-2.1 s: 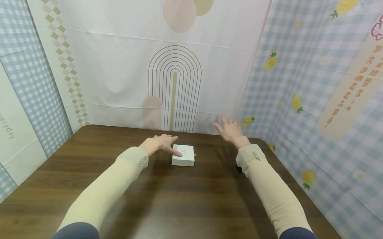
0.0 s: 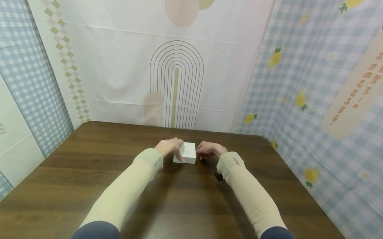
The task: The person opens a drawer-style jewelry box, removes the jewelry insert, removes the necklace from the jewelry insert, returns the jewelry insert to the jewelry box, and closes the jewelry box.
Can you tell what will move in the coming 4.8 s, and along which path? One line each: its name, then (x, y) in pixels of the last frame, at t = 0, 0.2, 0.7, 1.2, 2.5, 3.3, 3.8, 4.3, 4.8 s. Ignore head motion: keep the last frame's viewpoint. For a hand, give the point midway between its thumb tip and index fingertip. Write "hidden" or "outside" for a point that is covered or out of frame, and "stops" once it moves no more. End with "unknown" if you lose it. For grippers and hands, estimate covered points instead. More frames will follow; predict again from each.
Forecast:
right hand: (199, 155) (199, 156) (202, 156) (205, 156) (215, 156) (209, 148) (207, 154) (207, 150) (207, 145)

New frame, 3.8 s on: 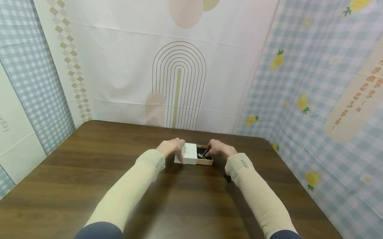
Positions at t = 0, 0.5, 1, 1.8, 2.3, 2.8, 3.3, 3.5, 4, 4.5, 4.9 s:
black jewelry insert: (203, 154) (204, 153) (204, 152) (209, 146) (209, 134) (208, 128) stops
silver necklace: (202, 155) (202, 155) (202, 152) (209, 146) (207, 134) (207, 129) stops
left hand: (185, 155) (185, 156) (185, 155) (185, 155) (185, 155) (186, 155) (187, 150) (192, 139) (198, 121) (203, 124) (203, 124)
right hand: (208, 155) (209, 150) (208, 146) (215, 140) (215, 127) (216, 121) stops

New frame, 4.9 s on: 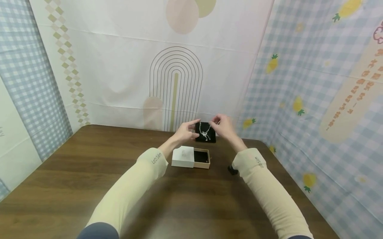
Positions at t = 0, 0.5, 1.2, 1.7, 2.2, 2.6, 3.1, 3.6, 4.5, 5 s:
black jewelry insert: (205, 132) (205, 135) (204, 134) (204, 134) (203, 135) (205, 136) (204, 139) stops
silver necklace: (205, 133) (207, 136) (207, 136) (207, 137) (206, 138) (208, 139) (208, 141) (207, 142) (209, 141) (210, 139)
left hand: (201, 127) (202, 129) (200, 129) (200, 129) (199, 129) (201, 131) (203, 134) (201, 135) stops
right hand: (212, 123) (203, 128) (205, 128) (204, 132) (204, 129) (205, 126) (207, 130) (208, 128) (210, 127) (211, 124)

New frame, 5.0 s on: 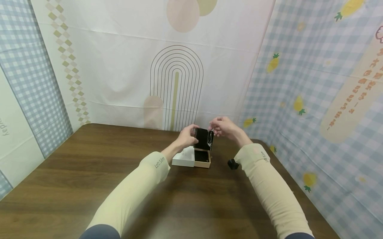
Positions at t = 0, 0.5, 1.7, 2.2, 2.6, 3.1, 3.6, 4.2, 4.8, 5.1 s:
silver necklace: (210, 139) (212, 136) (215, 127) (217, 126) (218, 126) (219, 125) (221, 125) (222, 125) (224, 124) (225, 123)
left hand: (200, 135) (200, 135) (201, 138) (201, 138) (201, 139) (202, 140) stops
right hand: (211, 124) (213, 118) (222, 105) (225, 103) (226, 103) (229, 103) (230, 102) (232, 101) (235, 100) (237, 99)

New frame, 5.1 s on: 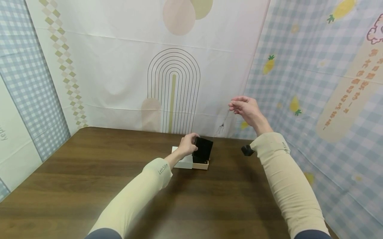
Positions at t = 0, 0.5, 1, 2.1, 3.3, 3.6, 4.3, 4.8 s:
silver necklace: (222, 125) (225, 126) (232, 132) (237, 143) (236, 152) (236, 153) stops
right hand: (233, 100) (235, 101) (238, 108) (244, 123) (244, 135) (244, 137) (243, 143) (241, 146)

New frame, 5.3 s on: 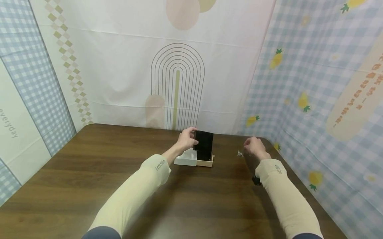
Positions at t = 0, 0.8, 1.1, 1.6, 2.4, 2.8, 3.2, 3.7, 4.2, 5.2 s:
black jewelry insert: (203, 141) (205, 140) (206, 139) (206, 139) (210, 147) (208, 150) (206, 152) (204, 152) stops
left hand: (199, 136) (201, 135) (202, 134) (201, 133) (190, 151) stops
right hand: (246, 147) (232, 138) (220, 138) (215, 138) (219, 146) (218, 149) (215, 151) (210, 152) (211, 154) (218, 157)

